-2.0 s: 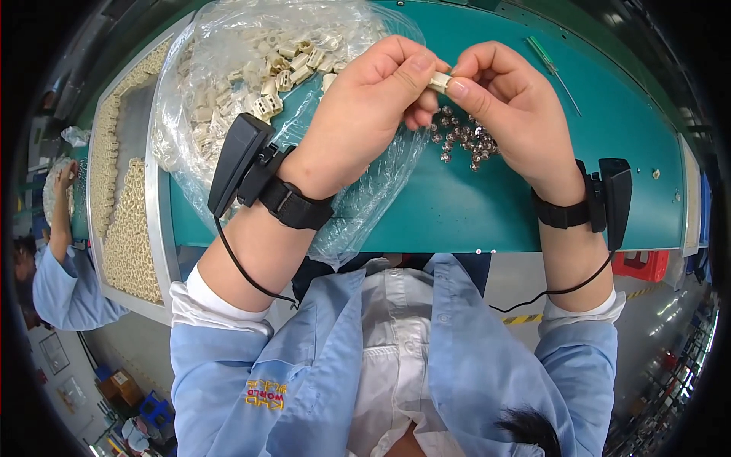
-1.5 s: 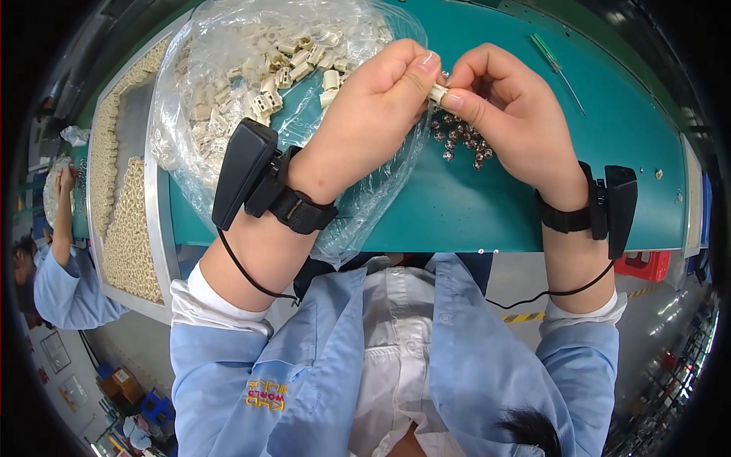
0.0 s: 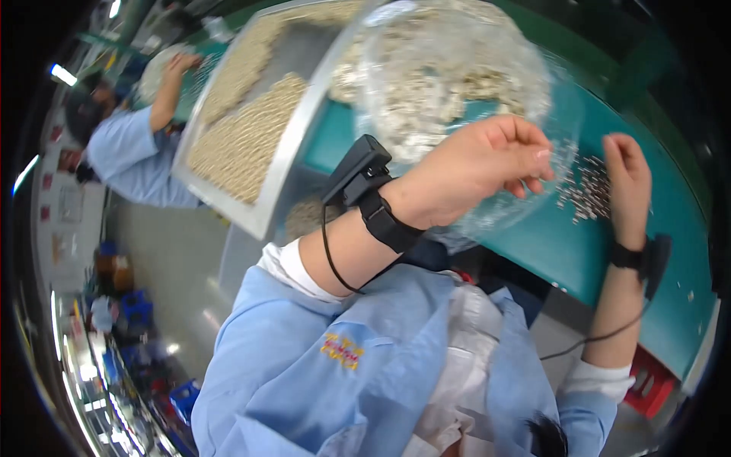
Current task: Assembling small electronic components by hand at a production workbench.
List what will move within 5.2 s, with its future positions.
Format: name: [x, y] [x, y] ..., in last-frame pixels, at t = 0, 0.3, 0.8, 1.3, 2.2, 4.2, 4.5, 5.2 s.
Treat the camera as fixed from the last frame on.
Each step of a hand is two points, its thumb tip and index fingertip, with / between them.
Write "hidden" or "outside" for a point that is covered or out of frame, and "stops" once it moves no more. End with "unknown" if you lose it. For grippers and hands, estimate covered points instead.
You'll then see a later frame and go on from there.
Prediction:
left hand: [536, 150]/[543, 146] [332, 102]/[340, 84] [193, 140]/[188, 139] [196, 156]/[198, 154] [395, 107]/[404, 93] [552, 73]/[546, 68] [547, 69]/[543, 65] [612, 125]/[608, 132]
right hand: [606, 143]/[604, 142] [613, 146]/[609, 148] [609, 146]/[605, 150] [608, 147]/[605, 151] [599, 145]/[598, 148] [592, 138]/[593, 149] unknown

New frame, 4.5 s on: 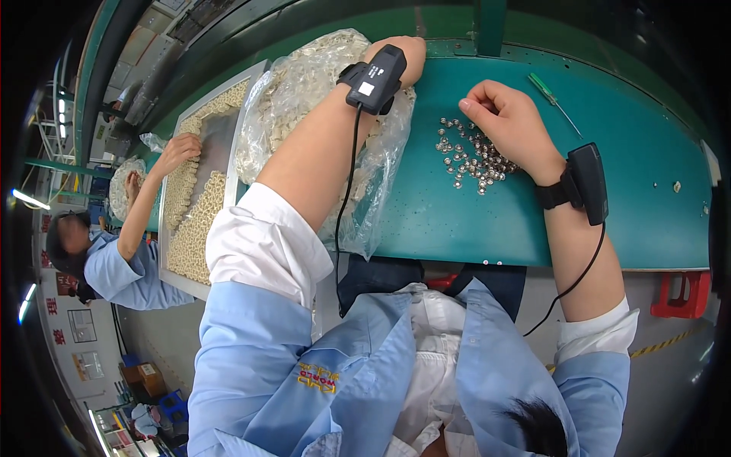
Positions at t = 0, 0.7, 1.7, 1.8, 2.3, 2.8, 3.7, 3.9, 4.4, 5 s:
cream plastic socket housing: hidden hidden [453, 87] [459, 86] [462, 86] [460, 89] [467, 105] [465, 110] [465, 102] [479, 90]
left hand: [415, 57]/[412, 55] [474, 77]/[478, 85] [461, 86]/[464, 82] [464, 90]/[466, 81] [465, 87]/[473, 77] [452, 74]/[463, 87] [467, 85]/[467, 100] [469, 90]/[466, 106] [463, 85]/[465, 102] [467, 82]/[481, 89]

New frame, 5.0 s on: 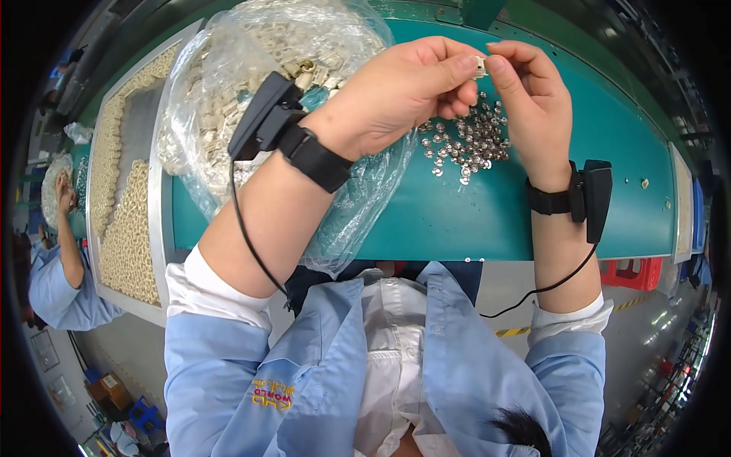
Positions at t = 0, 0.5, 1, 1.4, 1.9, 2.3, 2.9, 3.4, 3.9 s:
cream plastic socket housing: [477, 66] [435, 68] hidden hidden hidden hidden hidden hidden hidden
left hand: [471, 55]/[480, 66] [440, 74]/[452, 59] [95, 235]/[89, 222] [92, 258]/[90, 257] [106, 258]/[107, 259] [87, 238]/[88, 233] [316, 109]/[316, 93] [431, 71]/[438, 61] [411, 63]/[420, 71]
right hand: [497, 63]/[490, 48] [504, 56]/[496, 47] [495, 68]/[485, 62] [492, 68]/[486, 64] [498, 67]/[491, 63] [495, 69]/[489, 63] [480, 64]/[477, 60] [462, 95]/[462, 85] [472, 105]/[472, 96]

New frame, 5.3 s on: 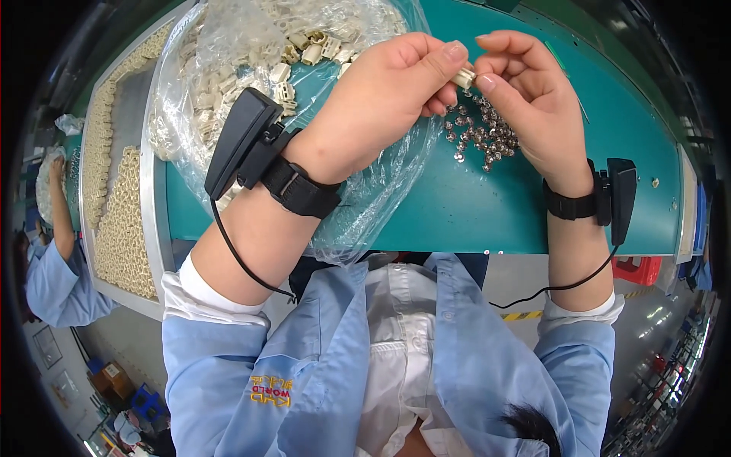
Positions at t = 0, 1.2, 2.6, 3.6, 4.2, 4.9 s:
cream plastic socket housing: [463, 78] [457, 88] [457, 85] [442, 41] [122, 213] hidden
small round metal contact: [473, 72] [466, 88] hidden hidden hidden hidden
left hand: [459, 51]/[462, 77] [466, 60]/[450, 92] [465, 56]/[453, 88] [445, 45]/[454, 32] [111, 215]/[114, 198] [92, 235]/[89, 234]
right hand: [486, 79]/[479, 45] [477, 97]/[481, 74] [466, 87]/[468, 85] [496, 37]/[490, 47] [503, 49]/[500, 60] [497, 53]/[500, 67]

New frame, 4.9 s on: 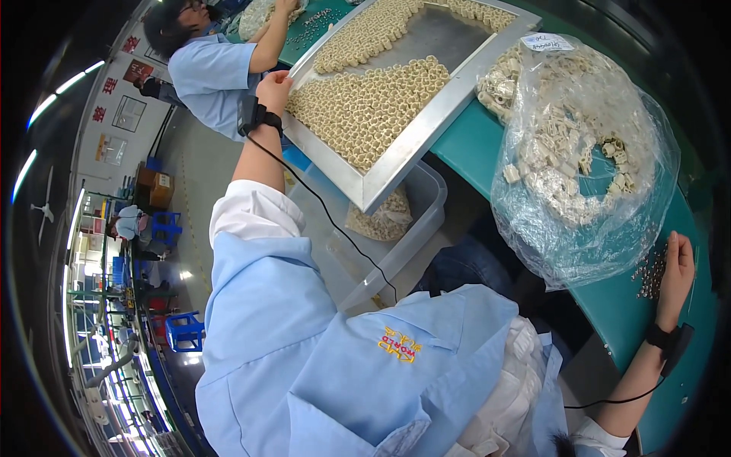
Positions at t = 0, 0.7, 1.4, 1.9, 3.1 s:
cream plastic socket housing: hidden hidden hidden [663, 209] [664, 234]
left hand: [290, 78]/[286, 74] [304, 66]/[303, 64] [575, 162]/[580, 157] [661, 220]/[664, 210] [669, 237]/[671, 236]
right hand: [673, 235]/[668, 245] [671, 235]/[666, 245] [674, 228]/[670, 236] [661, 237]/[663, 239] [658, 259]/[662, 259]

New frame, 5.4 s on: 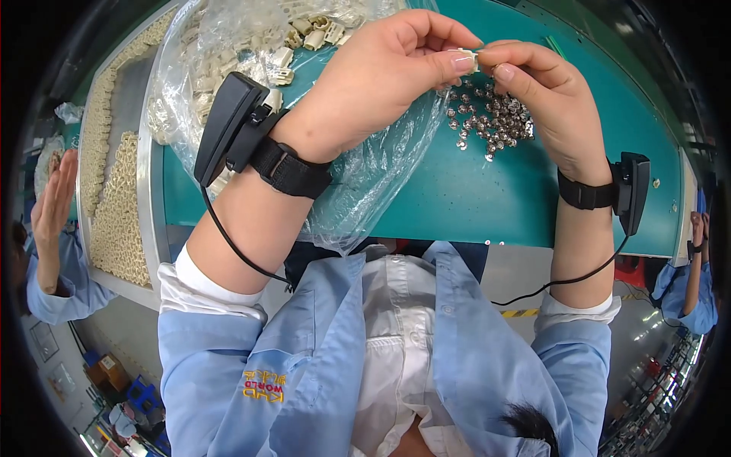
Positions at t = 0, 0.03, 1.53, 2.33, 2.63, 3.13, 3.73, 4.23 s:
cream plastic socket housing: [467, 62] [468, 61] [470, 40] [497, 34] [503, 33] [489, 25] [469, 13] [456, 12]
green-handled screwdriver: [557, 50] [557, 50] [568, 61] [273, 8] [122, 104] [126, 165] [121, 113] hidden
left hand: [472, 55]/[479, 47] [471, 56]/[479, 48] [440, 14]/[465, 11] [426, 1]/outside [493, 21]/[494, 18] [515, 12]/[516, 10] outside outside
right hand: [503, 71]/[486, 55] [503, 69]/[487, 54] [566, 58]/[577, 51] [252, 20]/[224, 5] [102, 120]/[90, 117] [95, 181]/[81, 181] [557, 18]/[550, 9] [514, 29]/[506, 21]

